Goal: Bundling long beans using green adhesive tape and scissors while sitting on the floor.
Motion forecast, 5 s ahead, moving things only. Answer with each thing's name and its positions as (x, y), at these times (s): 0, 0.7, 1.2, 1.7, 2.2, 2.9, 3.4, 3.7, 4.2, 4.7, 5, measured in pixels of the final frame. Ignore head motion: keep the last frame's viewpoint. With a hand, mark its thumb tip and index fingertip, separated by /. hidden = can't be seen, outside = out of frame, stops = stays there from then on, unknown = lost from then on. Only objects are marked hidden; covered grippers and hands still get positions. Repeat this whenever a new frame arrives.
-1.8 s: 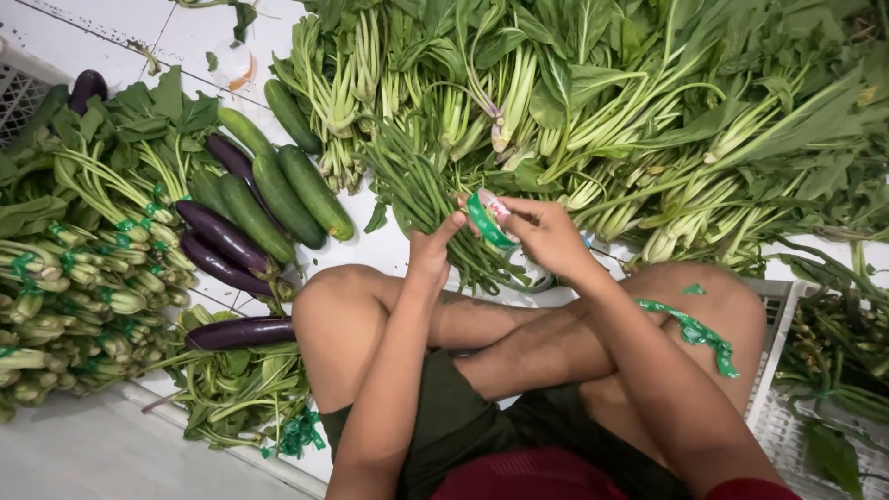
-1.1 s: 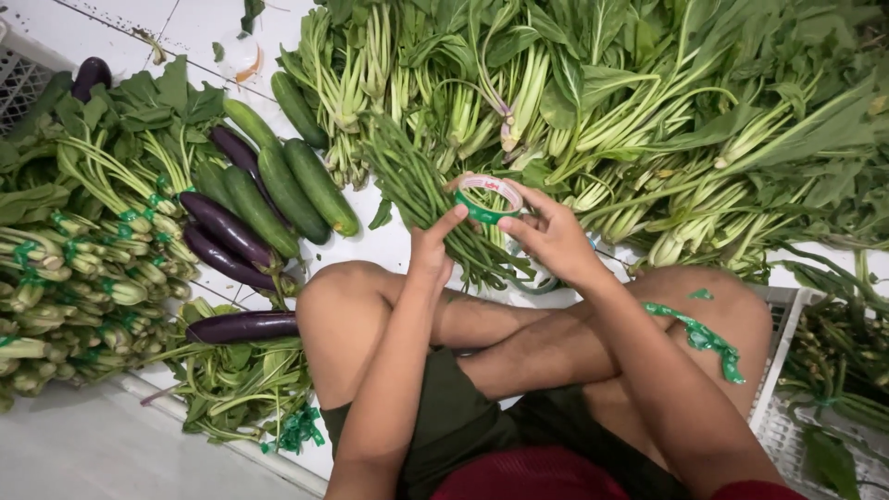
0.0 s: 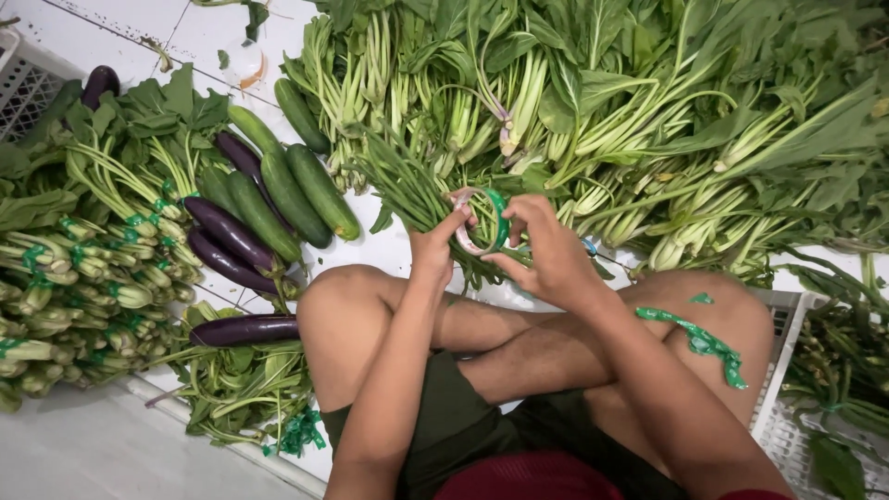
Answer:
roll of green tape: (481, 221) (472, 221) (479, 224) (480, 210) (477, 202) (504, 331) (460, 303) (462, 294) (465, 295) (453, 298) (451, 299)
left hand: (471, 206)/(457, 197) (467, 205)/(451, 200) (472, 205)/(456, 201) (462, 201)/(445, 197) (457, 202)/(436, 200) (449, 191)/(451, 200) (476, 204)/(479, 208) (475, 206)/(473, 206) (466, 207)/(465, 214) (459, 215)/(466, 233) (452, 215)/(465, 232)
right hand: (491, 253)/(504, 213) (484, 252)/(488, 214) (507, 221)/(503, 217) (516, 245)/(515, 245) (503, 244)/(509, 250) (492, 289)/(499, 282) (467, 252)/(474, 245) (486, 231)/(494, 225) (487, 219)/(497, 215) (474, 229)/(482, 224) (477, 224)/(504, 220)

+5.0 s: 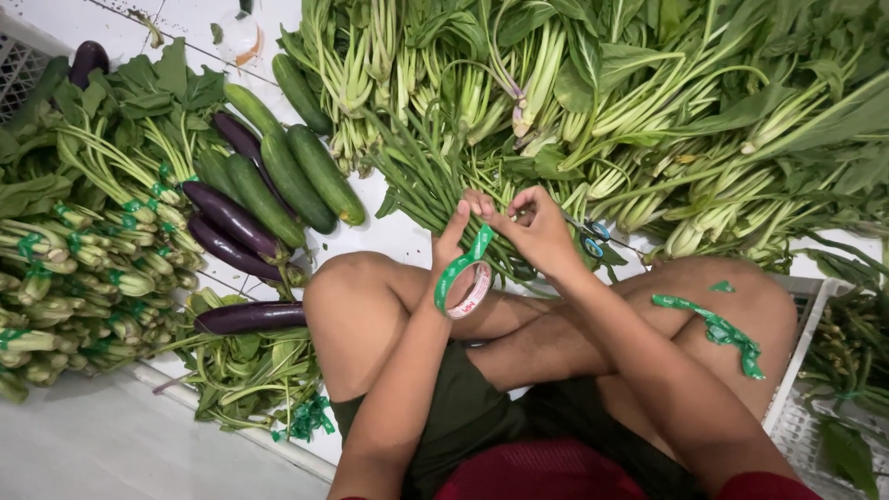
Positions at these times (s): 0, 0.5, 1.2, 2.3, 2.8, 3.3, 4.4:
bunch of long beans: (450, 199) (449, 195) (490, 206) (516, 221) (488, 218) (489, 209) (482, 228)
roll of green tape: (463, 287) (484, 274) (513, 307) (543, 288) (550, 282) (534, 299) (546, 194)
left hand: (464, 200)/(477, 218) (471, 178)/(469, 183) (479, 185)/(495, 192) (533, 223)/(535, 217) (506, 209)/(484, 193) (507, 199)/(492, 185) (521, 222)/(484, 187)
right hand: (489, 210)/(517, 205) (482, 302)/(492, 276) (531, 308)/(520, 328) (547, 261)/(529, 315) (556, 270)/(539, 293) (552, 290)/(537, 321) (556, 141)/(544, 178)

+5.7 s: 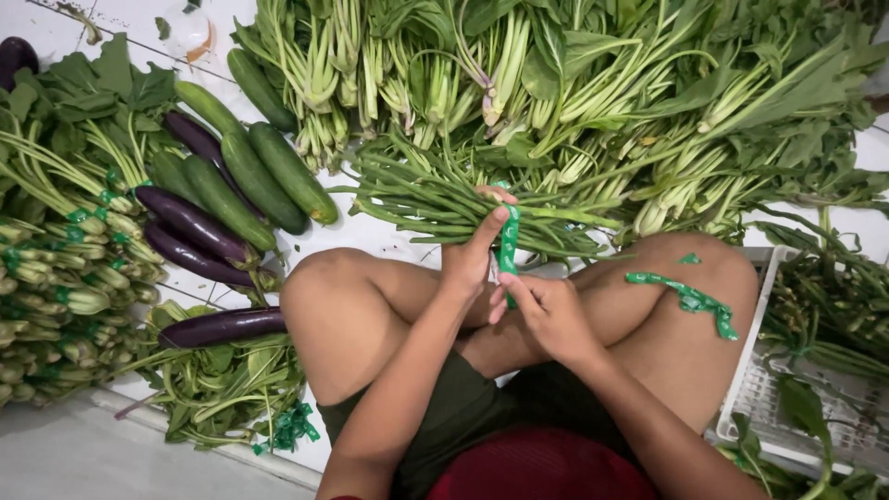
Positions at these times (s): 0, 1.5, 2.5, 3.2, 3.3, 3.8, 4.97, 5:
bunch of long beans: (475, 211) (456, 225) (473, 241) (464, 241) (465, 246) (475, 228) (464, 210) (464, 211)
roll of green tape: (503, 282) (494, 203) (495, 205) (496, 181) (505, 171) (540, 153) (478, 278) (475, 276)
left hand: (507, 205)/(498, 200) (460, 220)/(470, 223) (471, 251)/(489, 252) (456, 238)/(478, 248) (461, 243)/(480, 251) (476, 222)/(495, 226) (459, 194)/(458, 193) (459, 195)/(458, 195)
right hand: (494, 273)/(489, 305) (486, 219)/(479, 203) (496, 221)/(483, 197) (511, 165)/(491, 168) (522, 149)/(506, 161) (558, 139)/(542, 137) (479, 311)/(483, 298) (478, 309)/(482, 296)

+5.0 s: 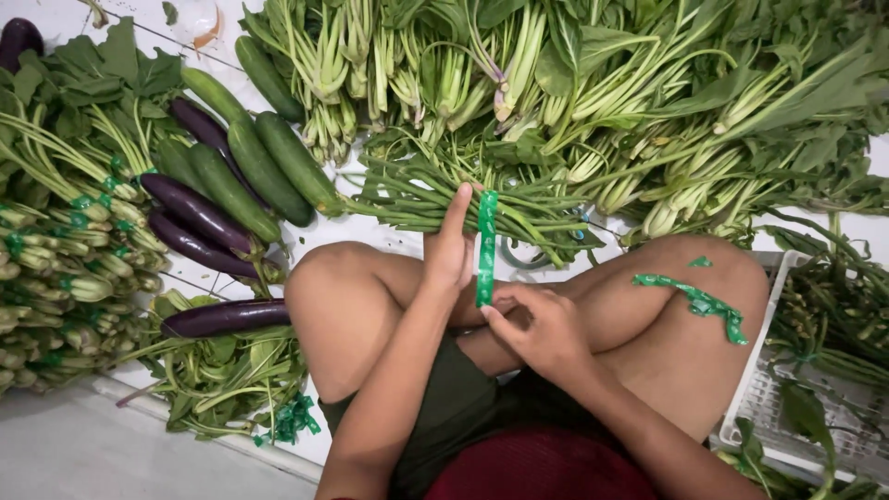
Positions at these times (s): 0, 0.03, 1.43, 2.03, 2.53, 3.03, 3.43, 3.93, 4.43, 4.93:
bunch of long beans: (472, 208) (472, 209) (445, 204) (446, 204) (455, 207) (459, 211) (461, 212) (461, 213) (452, 205) (460, 194)
roll of green tape: (485, 278) (482, 275) (456, 261) (458, 263) (471, 270) (480, 277) (469, 272) (475, 269) (466, 263) (456, 255)
blue-and-black-handled scissors: (576, 222) (576, 222) (567, 219) (644, 245) (556, 278) (550, 271) (553, 268) (551, 266) (550, 282) (509, 267)
left hand: (468, 192)/(467, 191) (468, 193)/(467, 192) (433, 179)/(418, 186) (442, 183)/(420, 176) (456, 194)/(449, 185) (466, 200)/(449, 189) (470, 200)/(462, 206) (474, 202)/(452, 194) (464, 190)/(425, 183) (483, 227)/(456, 192)
right hand: (485, 310)/(490, 298) (484, 309)/(488, 296) (564, 242)/(570, 215) (629, 273)/(649, 242) (562, 311)/(564, 273) (566, 298)/(557, 265) (571, 292)/(557, 263) (569, 289)/(555, 263) (561, 301)/(554, 274) (558, 304)/(555, 301)

